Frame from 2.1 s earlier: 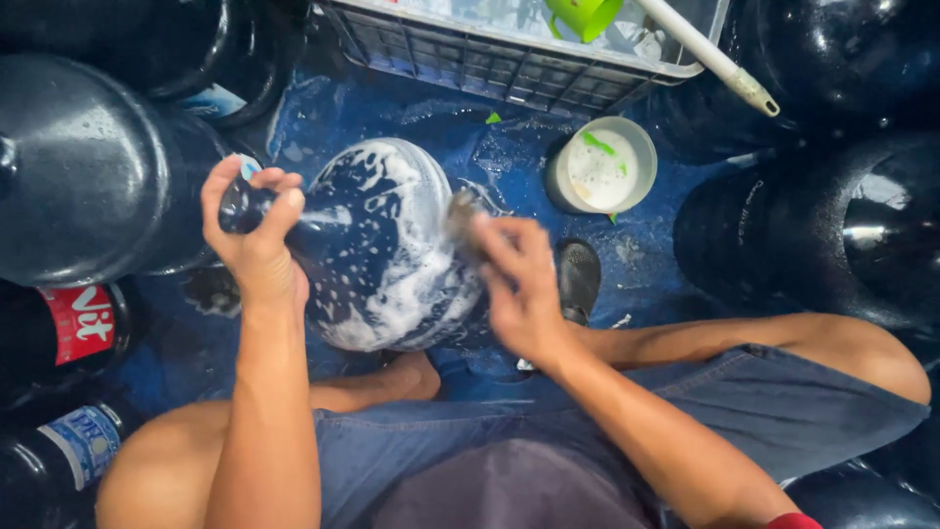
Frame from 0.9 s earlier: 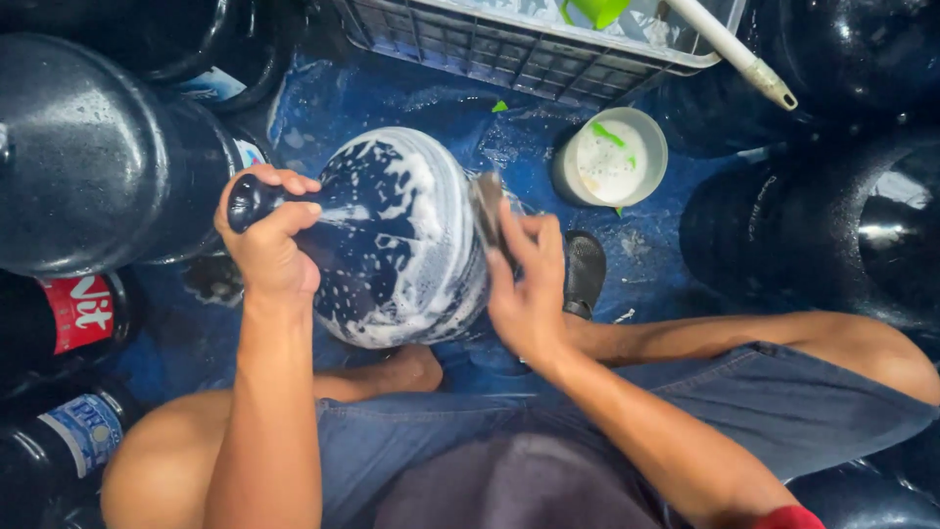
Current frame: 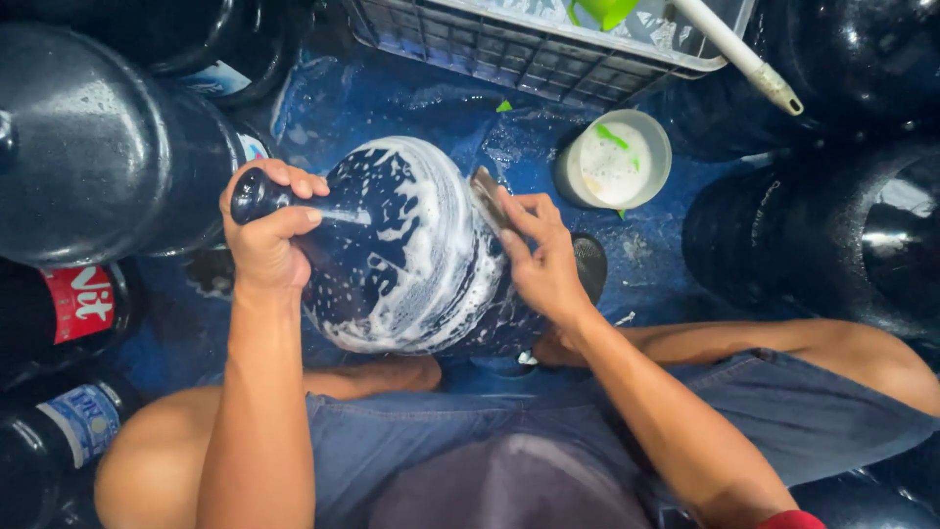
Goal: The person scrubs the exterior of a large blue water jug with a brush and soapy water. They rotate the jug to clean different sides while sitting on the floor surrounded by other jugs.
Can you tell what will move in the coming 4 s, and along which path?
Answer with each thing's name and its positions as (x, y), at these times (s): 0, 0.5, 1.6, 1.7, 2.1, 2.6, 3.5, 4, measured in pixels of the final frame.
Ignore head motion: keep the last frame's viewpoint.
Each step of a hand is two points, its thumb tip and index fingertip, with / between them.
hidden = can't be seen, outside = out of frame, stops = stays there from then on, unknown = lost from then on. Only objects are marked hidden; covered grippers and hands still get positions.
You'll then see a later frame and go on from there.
soapy large blue water jug: (408, 247) (410, 247) (418, 217) (419, 215) (395, 213) (383, 222) (380, 243) (399, 230)
small scrub brush: (491, 203) (497, 222) (622, 156) (630, 138) (505, 226) (478, 216) (494, 215) (482, 218)
left hand: (326, 223)/(285, 184) (332, 224)/(294, 183) (315, 225)/(259, 195) (318, 221)/(270, 183) (264, 162)/(208, 160) (260, 177)/(205, 167) (280, 172)/(214, 164) (288, 216)/(231, 179)
right hand: (507, 233)/(500, 191) (507, 260)/(507, 212) (634, 164)/(632, 168) (625, 163)/(632, 145) (518, 254)/(518, 221) (514, 254)/(493, 220) (510, 239)/(500, 202) (505, 255)/(491, 215)

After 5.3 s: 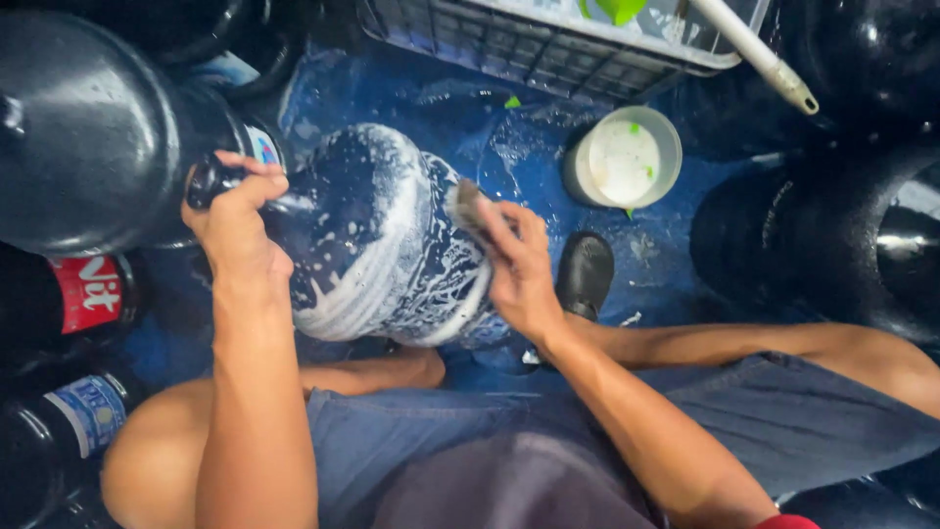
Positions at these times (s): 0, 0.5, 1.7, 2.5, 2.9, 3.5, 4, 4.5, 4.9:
soapy large blue water jug: (385, 238) (415, 225) (389, 242) (401, 231) (396, 236) (402, 211) (396, 215) (407, 224) (405, 229)
small scrub brush: (472, 210) (513, 213) (485, 226) (437, 232) (432, 248) (517, 185) (485, 200) (494, 178) (494, 255)
left hand: (288, 183)/(238, 160) (309, 205)/(257, 179) (277, 179)/(218, 174) (277, 172)/(216, 185) (270, 183)/(216, 190) (299, 188)/(245, 157) (290, 180)/(233, 132) (299, 169)/(237, 157) (297, 174)/(237, 161)
right hand: (492, 241)/(479, 203) (499, 238)/(517, 207) (516, 255)/(491, 227) (417, 266)/(435, 220) (431, 293)/(433, 245) (533, 222)/(527, 179) (517, 233)/(495, 196) (498, 199)/(504, 175) (480, 289)/(495, 246)

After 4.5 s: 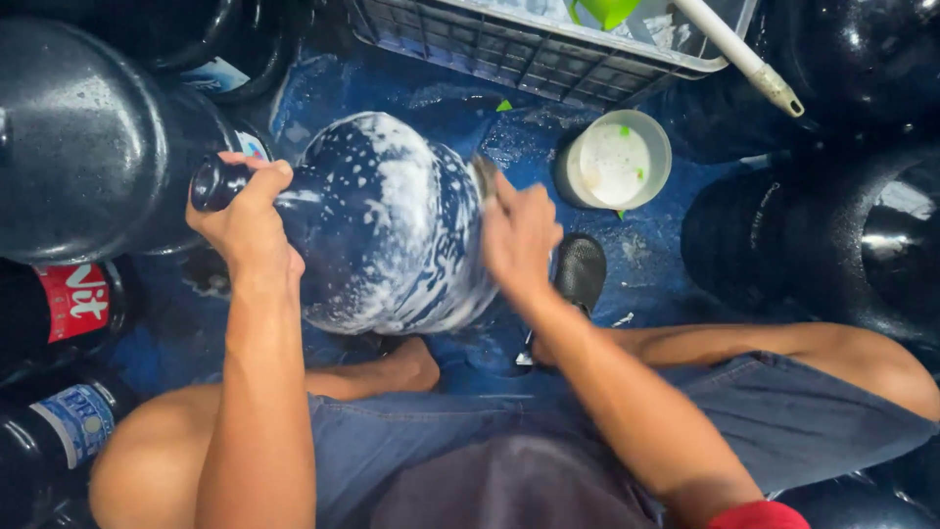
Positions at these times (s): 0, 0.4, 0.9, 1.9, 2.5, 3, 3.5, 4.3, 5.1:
small scrub brush: (486, 181) (487, 258) (468, 281) (471, 197) (448, 255) (445, 151) (464, 169) (504, 194) (483, 223)
left hand: (290, 174)/(228, 162) (288, 179)/(227, 166) (272, 173)/(203, 173) (297, 175)/(253, 159) (289, 172)/(237, 159) (304, 180)/(267, 165) (314, 185)/(272, 157) (284, 216)/(254, 175) (243, 175)/(174, 199)
right hand: (490, 202)/(496, 178) (474, 292)/(489, 249) (456, 315)/(474, 273) (501, 233)/(480, 197) (457, 298)/(454, 246) (459, 168)/(455, 163) (487, 195)/(469, 154) (522, 223)/(514, 184) (507, 256)/(497, 224)

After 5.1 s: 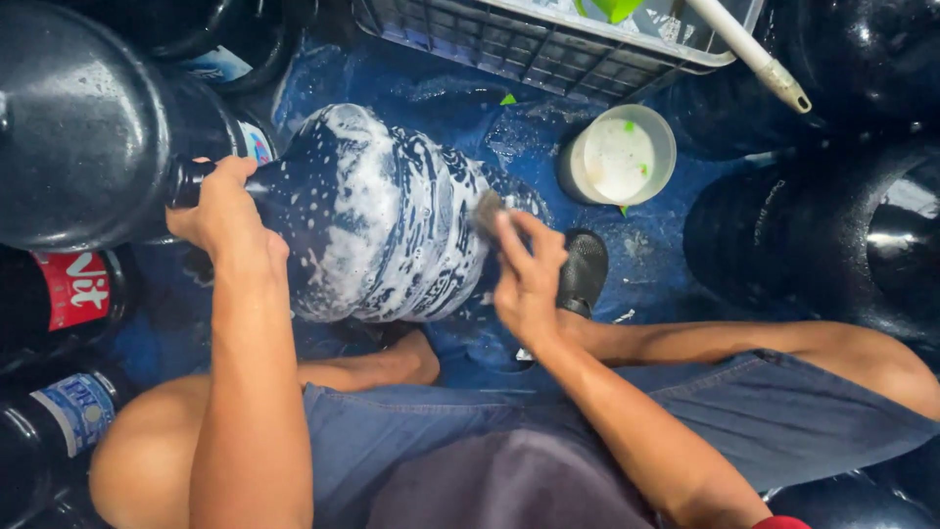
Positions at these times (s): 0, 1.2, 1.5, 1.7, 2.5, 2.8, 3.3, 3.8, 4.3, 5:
soapy large blue water jug: (385, 220) (409, 217) (408, 215) (405, 215) (404, 218) (411, 215) (417, 215) (398, 219) (415, 232) (402, 208)
small scrub brush: (488, 216) (497, 159) (497, 216) (526, 196) (494, 176) (469, 246) (476, 221) (502, 219) (478, 165) (514, 201)
left hand: (246, 164)/(176, 187) (321, 185)/(272, 164) (304, 182)/(256, 161) (305, 182)/(258, 154) (313, 186)/(265, 153) (316, 179)/(271, 149) (323, 182)/(278, 153) (298, 160)/(242, 143) (310, 156)/(229, 155) (284, 172)/(246, 141)
right hand: (511, 250)/(501, 217) (506, 175)/(507, 156) (502, 252)/(506, 212) (534, 228)/(539, 189) (510, 220)/(503, 168) (493, 290)/(478, 244) (458, 258)/(479, 213) (510, 254)/(513, 209) (491, 170)/(487, 161) (528, 237)/(524, 197)

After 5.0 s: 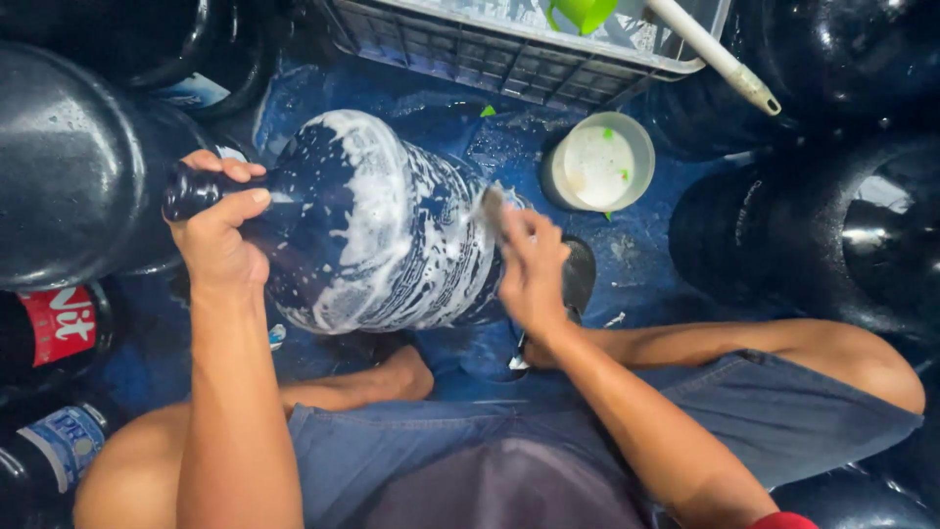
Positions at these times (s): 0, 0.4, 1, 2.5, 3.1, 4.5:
soapy large blue water jug: (382, 226) (378, 231) (369, 245) (385, 221) (381, 217) (383, 206)
small scrub brush: (493, 213) (492, 206) (485, 221) (479, 256) (480, 241) (447, 240)
left hand: (260, 198)/(220, 169) (260, 203)/(224, 167) (261, 176)/(213, 161) (268, 202)/(217, 182) (269, 191)/(220, 174) (264, 189)/(210, 189)
right hand: (510, 248)/(503, 209) (510, 238)/(503, 195) (497, 249)/(489, 211) (466, 282)/(485, 246) (479, 265)/(486, 235) (428, 269)/(449, 231)

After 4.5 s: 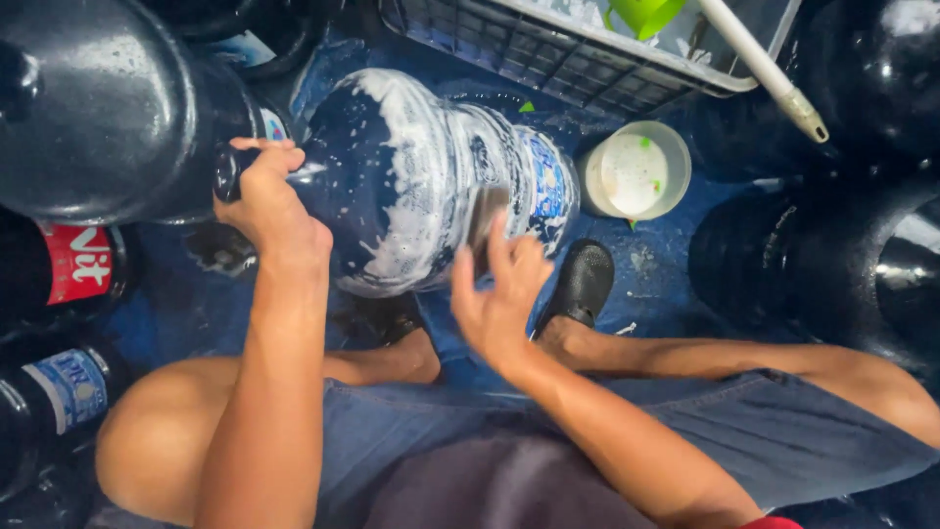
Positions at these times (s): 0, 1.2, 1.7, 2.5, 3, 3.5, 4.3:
soapy large blue water jug: (423, 184) (429, 195) (428, 208) (429, 216) (430, 216) (429, 194) (419, 194)
small scrub brush: (488, 223) (514, 146) (525, 178) (542, 185) (644, 155) (623, 155) (555, 193)
left hand: (309, 152)/(256, 145) (326, 184)/(273, 147) (325, 205)/(276, 157) (308, 211)/(265, 159) (293, 210)/(266, 163) (284, 170)/(252, 141) (272, 177)/(243, 154)
right hand: (464, 250)/(492, 215) (510, 160)/(518, 141) (527, 206)/(528, 177) (558, 214)/(555, 174) (633, 191)/(641, 142) (626, 182)/(630, 151) (556, 225)/(565, 178)

